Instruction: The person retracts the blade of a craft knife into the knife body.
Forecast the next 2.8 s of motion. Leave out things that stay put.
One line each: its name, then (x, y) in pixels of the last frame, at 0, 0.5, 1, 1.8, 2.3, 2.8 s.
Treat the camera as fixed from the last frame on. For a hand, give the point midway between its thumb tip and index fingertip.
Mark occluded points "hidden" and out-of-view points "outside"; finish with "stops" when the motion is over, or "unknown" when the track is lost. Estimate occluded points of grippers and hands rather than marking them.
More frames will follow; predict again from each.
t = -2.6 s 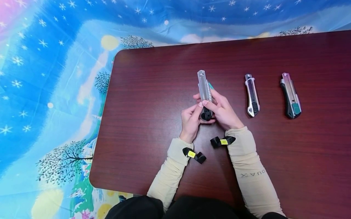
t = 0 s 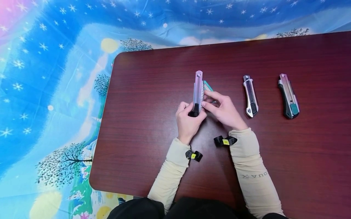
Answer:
silver craft knife with black slider: (198, 96) (190, 98) stops
teal craft knife: (209, 88) (213, 96) (214, 97) (217, 96) (217, 98) (217, 99)
left hand: (203, 107) (194, 111) (191, 107) stops
right hand: (204, 97) (220, 100) (217, 103) (219, 109) (222, 105) (228, 94)

